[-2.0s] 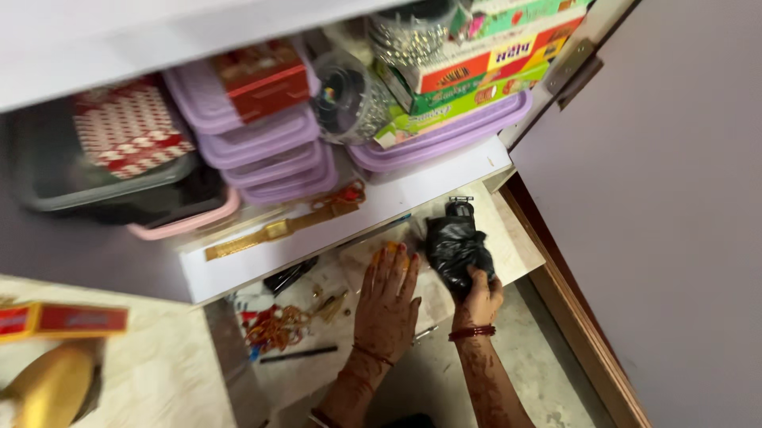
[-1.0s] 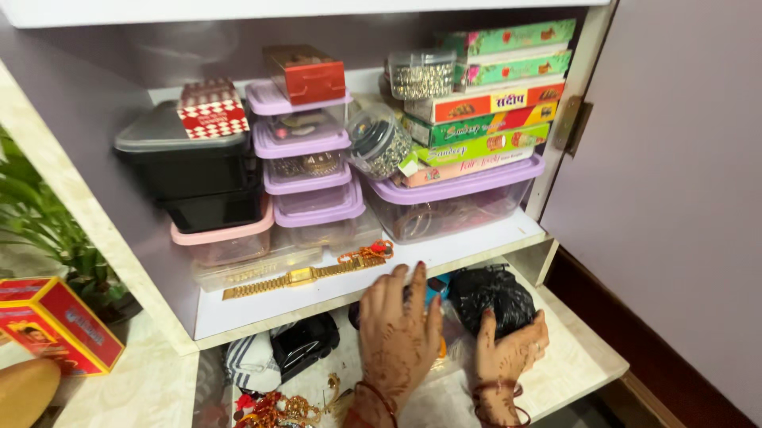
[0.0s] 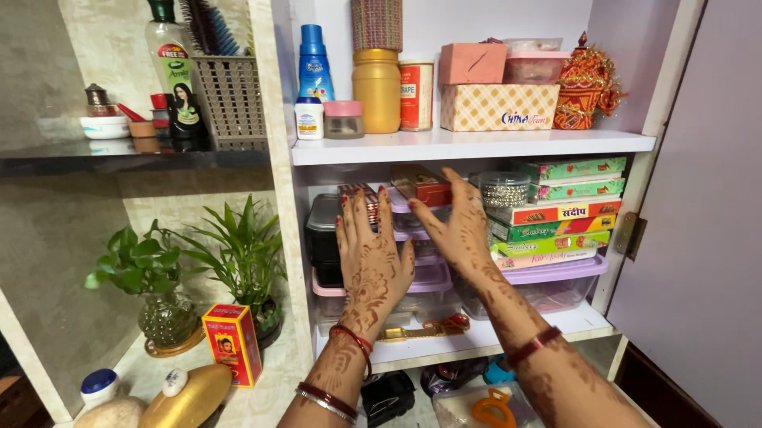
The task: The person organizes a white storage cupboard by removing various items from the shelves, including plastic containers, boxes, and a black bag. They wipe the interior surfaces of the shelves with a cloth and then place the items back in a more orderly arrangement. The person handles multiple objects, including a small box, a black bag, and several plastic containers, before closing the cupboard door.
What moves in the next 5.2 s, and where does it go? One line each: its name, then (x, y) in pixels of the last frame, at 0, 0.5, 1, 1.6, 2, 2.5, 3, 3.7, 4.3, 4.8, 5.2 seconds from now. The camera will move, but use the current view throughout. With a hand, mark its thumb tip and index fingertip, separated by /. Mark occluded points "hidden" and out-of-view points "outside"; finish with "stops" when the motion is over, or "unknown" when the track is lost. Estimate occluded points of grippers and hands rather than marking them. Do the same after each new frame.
gold and red box: (421, 184) (438, 188) (342, 247) outside outside stops
left hand: (411, 244)/(381, 191) (401, 237)/(378, 194) (281, 277)/(254, 229) outside outside (344, 228)/(326, 166) (340, 180)/(344, 148) (354, 199)/(344, 138) (347, 170)/(334, 128) (311, 162)/(312, 136) (336, 189)/(339, 154)
right hand: (415, 203)/(447, 168) (461, 198)/(473, 183) (401, 270)/(395, 242) outside outside (390, 171)/(399, 144) (390, 172)/(398, 138) (387, 162)/(398, 136) (375, 159)/(388, 132) (359, 159)/(369, 140) (380, 172)/(389, 148)

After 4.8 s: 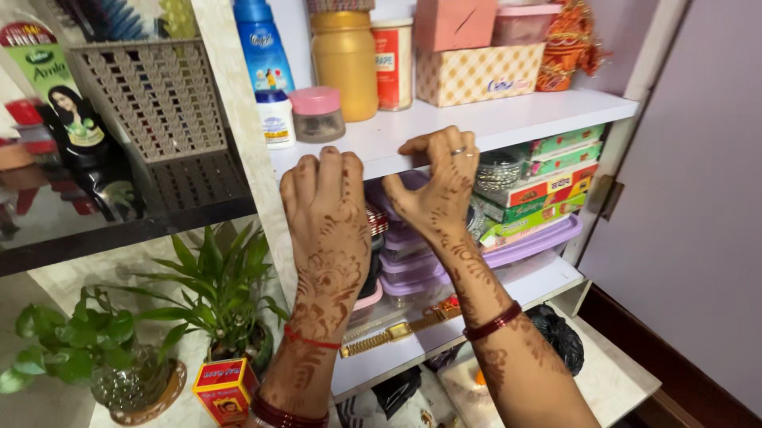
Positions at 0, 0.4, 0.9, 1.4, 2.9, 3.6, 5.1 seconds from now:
red and white checkered box: (375, 220) (375, 220) (375, 220) (378, 217) (297, 342) outside outside
left hand: (352, 191)/(350, 161) (376, 210)/(376, 171) (383, 205)/(376, 171) (379, 236)/(343, 208) (175, 377)/(196, 349) outside outside
right hand: (392, 170)/(408, 151) (419, 183)/(431, 158) (440, 226)/(448, 200) (404, 241)/(403, 203) (363, 335)/(362, 258) outside outside

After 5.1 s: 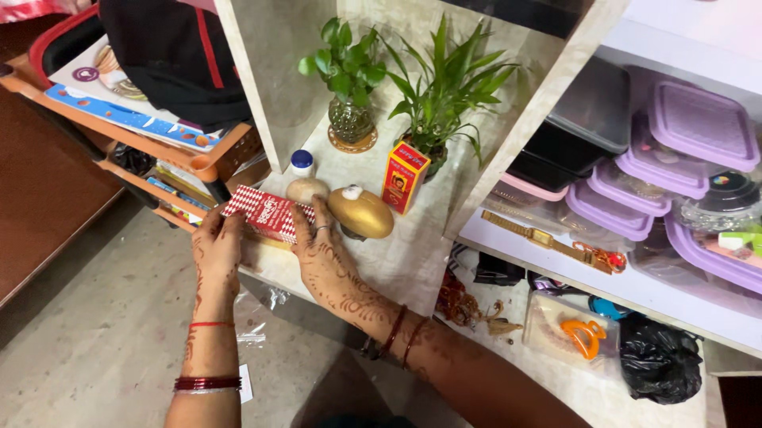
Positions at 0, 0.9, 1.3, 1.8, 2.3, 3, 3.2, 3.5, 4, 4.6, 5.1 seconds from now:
red and white checkered box: (269, 214) (267, 209) (321, 223) stops
small purple-lidded container: (702, 125) (702, 125) (702, 125) (702, 125) (713, 127) (691, 216) (616, 238) (436, 275) (421, 291) (503, 329) (503, 329)
small purple-lidded container: (664, 166) (664, 166) (664, 166) (664, 166) (664, 166) (664, 166) (664, 166) (664, 166) (664, 166) (688, 157) (677, 202)
left hand: (236, 215)/(238, 206) (240, 210)/(229, 195) (309, 192)/(260, 155) (567, 250)/(570, 210) (662, 179)/(647, 133) (626, 213)/(601, 177) (541, 237)/(536, 209) (388, 273)/(389, 259) (387, 290)/(352, 288) (599, 244)/(585, 221) (527, 238)/(524, 225)
right hand: (294, 245)/(296, 202) (295, 245)/(298, 199) (347, 231)/(354, 193) (600, 215)/(616, 207) (686, 158)/(730, 135) (682, 249)/(694, 221) (615, 261)/(616, 232) (455, 297)/(446, 263) (437, 307)/(434, 270) (683, 183)/(691, 198) (717, 231)/(718, 243)

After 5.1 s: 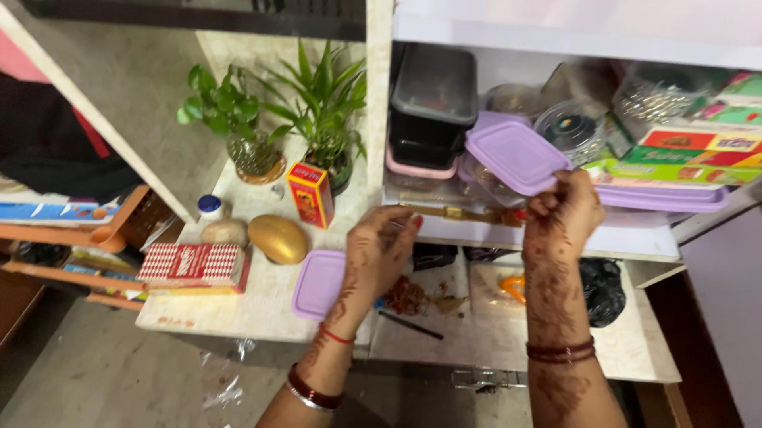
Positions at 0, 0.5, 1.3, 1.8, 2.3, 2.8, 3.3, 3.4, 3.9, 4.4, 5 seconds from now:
small purple-lidded container: (516, 158) (337, 265) (330, 296) stops
small purple-lidded container: (493, 153) (493, 153) (493, 153) (496, 143) (501, 140) (499, 164) (474, 208) (445, 211) (448, 237) (361, 240) (312, 266)
round clear tub of silver bangles: (571, 132) (571, 132) (571, 132) (571, 132) (571, 132) (571, 132) (571, 132) (566, 201) (525, 230) (503, 230) (383, 255)
left hand: (413, 224)/(410, 214) (306, 269)/(308, 255) (361, 234)/(349, 209) (467, 174)/(435, 161) (468, 165)/(430, 160) (464, 176)/(438, 172) (447, 208)/(432, 194) (415, 210)/(404, 202) (421, 238)/(421, 230) (331, 251)/(318, 231) (283, 280)/(267, 264)
right hand: (565, 172)/(569, 182) (393, 248)/(403, 230) (433, 216)/(434, 214) (510, 168)/(496, 170) (515, 153)/(504, 158) (528, 178)/(523, 183) (527, 208)/(509, 206) (573, 221)/(551, 234) (505, 242)/(550, 226) (526, 235)/(510, 235) (422, 231)/(396, 247)

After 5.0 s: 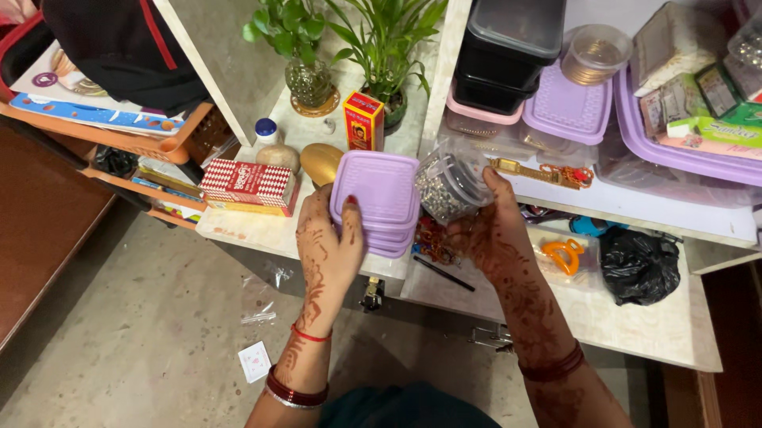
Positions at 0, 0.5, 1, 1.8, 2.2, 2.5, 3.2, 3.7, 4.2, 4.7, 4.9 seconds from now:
round clear tub of silver bangles: (452, 183) (544, 236) (608, 322) (625, 312) (650, 298) (650, 298) hidden hidden hidden (633, 313) (658, 333)
round clear tub of gold bangles: (595, 55) (595, 55) (595, 55) (595, 55) (595, 55) (595, 55) (625, 53) (644, 64) (608, 251) (573, 295) (594, 310)
left hand: (351, 197)/(335, 181) (511, 259)/(507, 240) (534, 275)/(522, 283) (538, 273)/(508, 266) (562, 255)/(534, 235) (604, 198)/(608, 171) (556, 155)/(543, 129) (549, 150)/(550, 126) (578, 248)/(562, 244) (553, 298)/(542, 289) (568, 309)/(554, 293)
right hand: (491, 169)/(459, 184) (561, 238)/(545, 247) (611, 324)/(592, 336) (622, 318)/(604, 325) (665, 289)/(689, 305) (670, 204)/(686, 200) (576, 90)/(627, 44) (602, 89)/(630, 75) (579, 286)/(597, 263) (592, 322)/(636, 311) (614, 337)/(666, 335)

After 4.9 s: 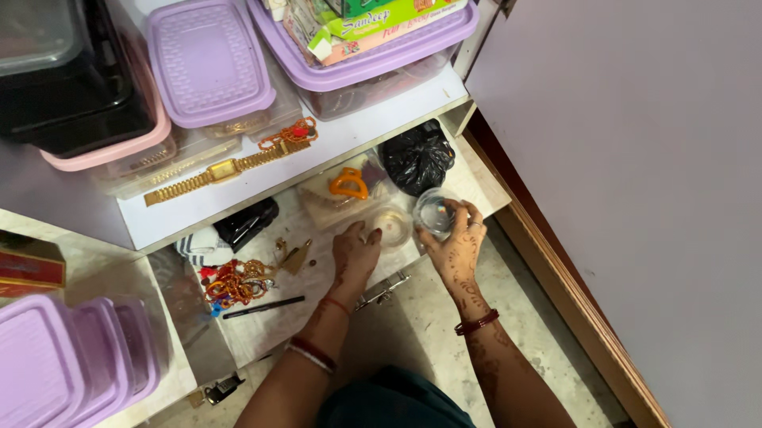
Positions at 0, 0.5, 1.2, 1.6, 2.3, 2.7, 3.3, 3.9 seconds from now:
round clear tub of silver bangles: (437, 212) (458, 198) (427, 228) (427, 228) (427, 228) hidden hidden hidden
round clear tub of gold bangles: (389, 225) (415, 211) (375, 237) (375, 237) (375, 237) hidden hidden hidden
stacked black containers with clear lid: (60, 65) (60, 65) (60, 65) outside (34, 18) (41, 39) (315, 81) hidden
left hand: (379, 230)/(363, 222) (407, 219)/(393, 214) (104, 129)/outside outside outside (2, 82)/outside (247, 146)/(172, 99) unknown
right hand: (418, 231)/(448, 202) (442, 220)/(472, 186) (160, 89)/(153, 40) outside/(53, 27) outside/(86, 20) (113, 27)/(119, 38) (397, 51)/(372, 44) unknown

